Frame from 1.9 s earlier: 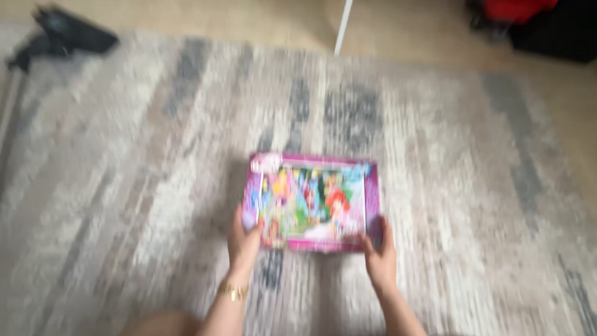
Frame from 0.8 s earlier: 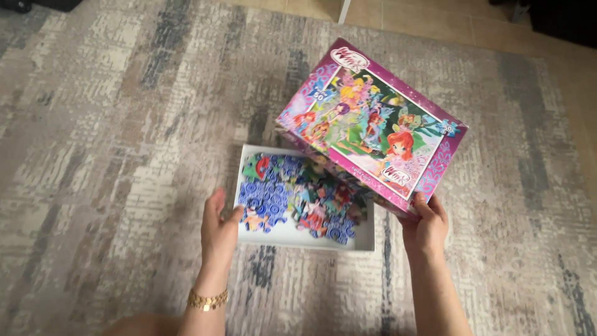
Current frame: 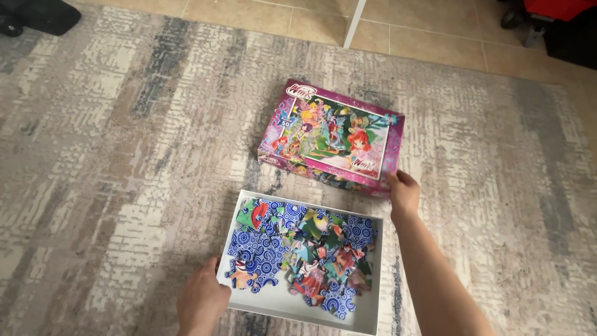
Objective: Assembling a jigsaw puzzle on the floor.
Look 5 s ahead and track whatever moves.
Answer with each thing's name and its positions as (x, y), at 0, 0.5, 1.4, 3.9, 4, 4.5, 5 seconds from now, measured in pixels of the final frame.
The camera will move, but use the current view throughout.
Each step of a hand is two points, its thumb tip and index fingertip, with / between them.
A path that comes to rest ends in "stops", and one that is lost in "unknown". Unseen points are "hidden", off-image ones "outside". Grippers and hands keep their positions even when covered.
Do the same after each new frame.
white puzzle box tray: (300, 261) (322, 253) outside (140, 219) (140, 219) (140, 219) hidden
pile of jigsaw pieces: (300, 254) (321, 250) (528, 287) (478, 281) stops
left hand: (220, 285)/(215, 261) (238, 279)/(242, 274) outside/(455, 317) unknown
right hand: (387, 173)/(387, 172) (400, 277)/(396, 277) outside (468, 332)/(461, 302) (472, 327)/(457, 304) (481, 334)/(467, 316) (486, 324)/(487, 315)

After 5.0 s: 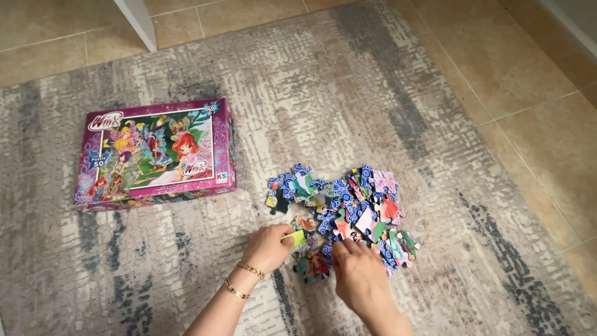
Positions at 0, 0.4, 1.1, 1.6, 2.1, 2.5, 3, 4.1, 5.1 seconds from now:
left hand: (292, 238)/(293, 234) (305, 194)/(303, 164) (295, 189)/(295, 172) (298, 185)/(291, 157) (281, 194)/(281, 188) (285, 189)/(278, 172) (280, 157)/(278, 158) (337, 183)/(312, 159) (323, 201)/(320, 188)
right hand: (338, 267)/(336, 258) (299, 270)/(310, 262) (329, 229)/(334, 229) (330, 227)/(335, 227) (335, 225)/(338, 226) (335, 225)/(339, 226) (338, 222)/(342, 225) (340, 218)/(344, 222) (372, 217)/(373, 222)

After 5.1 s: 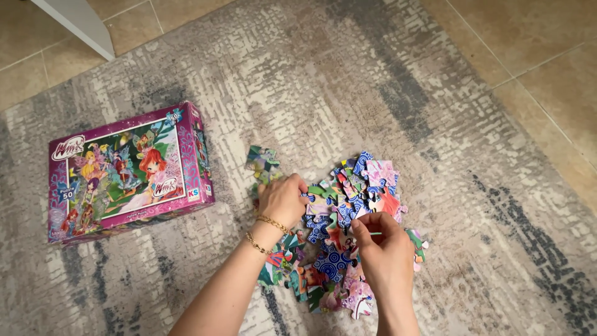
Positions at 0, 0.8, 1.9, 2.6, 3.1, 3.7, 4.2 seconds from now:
pink patterned edge piece: (381, 173) (381, 173) (369, 170) (413, 228) (406, 233) (251, 289) outside
left hand: (307, 203)/(302, 188) (314, 186)/(317, 168) (345, 170)/(346, 165) (333, 176)/(325, 168) (280, 254)/(268, 233) (266, 313)/(263, 288) outside
right hand: (356, 223)/(360, 227) (401, 218)/(402, 209) (421, 222)/(421, 214) (427, 225)/(429, 217) (420, 226)/(421, 217) (296, 272)/(296, 269) outside

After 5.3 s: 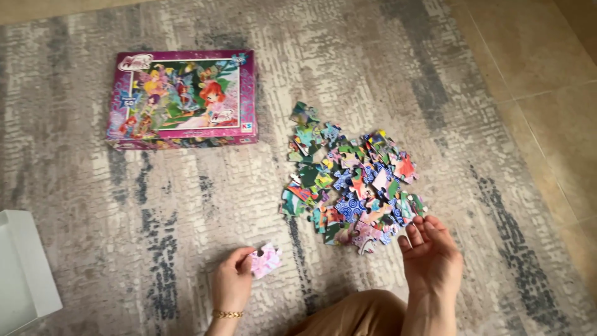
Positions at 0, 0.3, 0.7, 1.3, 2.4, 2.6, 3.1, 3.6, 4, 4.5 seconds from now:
pink patterned edge piece: (265, 260) (264, 259) (267, 244) stops
pink piece with white arc: (367, 245) (367, 245) (367, 245) (367, 245) (367, 245) (367, 245) (367, 245) (367, 245) (367, 245) (378, 236)
pink floral piece: (367, 231) (367, 231) (367, 231) (367, 231) (367, 231) (367, 231) (367, 231) (367, 231) (367, 231) (416, 233)
yellow and pink fairy piece: hidden hidden hidden hidden (373, 219) (376, 217) (420, 228) (401, 243) stops
red and teal fairy piece: (326, 219) (326, 219) (326, 219) (326, 219) (345, 224) (350, 226) (336, 230) (312, 226) (302, 224) (302, 224)
left hand: (250, 259)/(252, 252) (250, 261)/(251, 256) (261, 258)/(260, 257) (258, 251)/(253, 253) (362, 235)/(369, 229) (343, 228)/(346, 219) (320, 229)/(315, 213) (316, 233)/(305, 219) (345, 241)/(346, 219) (375, 240)/(372, 227)
right hand: (432, 226)/(430, 219) (433, 225)/(432, 217) (438, 226)/(437, 219) (464, 233)/(465, 228) (387, 218)/(378, 200) (385, 229)/(389, 184) (421, 235)/(426, 218) (413, 245)/(413, 227) (414, 234)/(434, 218) (410, 232)/(420, 219)

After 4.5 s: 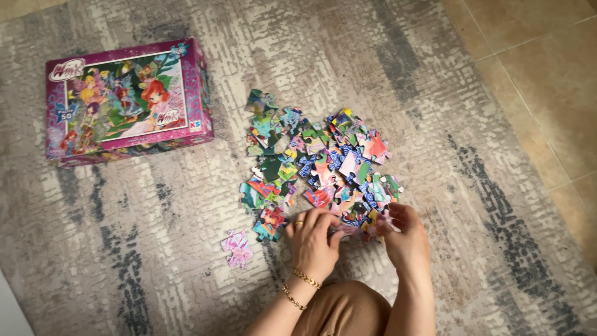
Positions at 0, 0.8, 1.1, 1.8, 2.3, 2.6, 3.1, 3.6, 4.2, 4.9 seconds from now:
pink piece with white arc: (343, 231) (232, 280) (213, 281) (240, 286) (237, 287) (238, 285) stops
pink floral piece: (384, 222) (239, 280) (229, 270) (231, 271) (234, 270) (234, 267) stops
left hand: (340, 235)/(335, 222) (221, 289)/(223, 278) (199, 287)/(197, 277) (233, 288)/(237, 295) (233, 304)/(229, 297) (253, 316)/(242, 285) (235, 299)/(200, 272) (230, 293)/(208, 267) (376, 224)/(380, 188) (378, 229)/(375, 188)
right hand: (379, 222)/(390, 205) (252, 286)/(248, 274) (257, 288)/(244, 276) (259, 279)/(232, 261) (257, 281)/(231, 263) (258, 277)/(233, 260) (325, 233)/(313, 212) (404, 224)/(413, 208) (414, 216)/(421, 204) (423, 214)/(434, 201)

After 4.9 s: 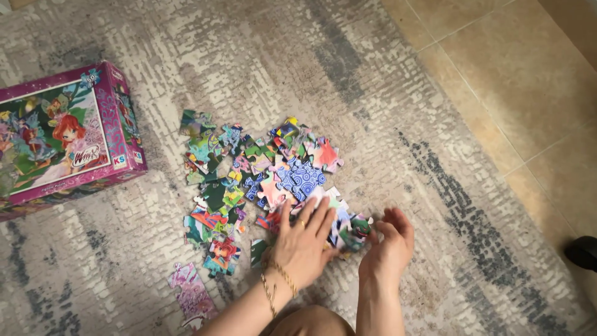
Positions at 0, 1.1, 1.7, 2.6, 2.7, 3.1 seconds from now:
light blue and green piece: hidden (279, 170) (248, 220) (244, 224) stops
green and white logo piece: hidden (316, 206) (331, 208) (246, 294) outside outside
left hand: (334, 247)/(326, 204) (272, 178)/(269, 177) (240, 225)/(236, 222) (193, 293)/(200, 282) (181, 333)/(191, 322) outside
right hand: (379, 223)/(390, 208) (309, 219)/(337, 205) (332, 210)/(345, 205) (257, 296)/(258, 273) outside/(215, 312) outside

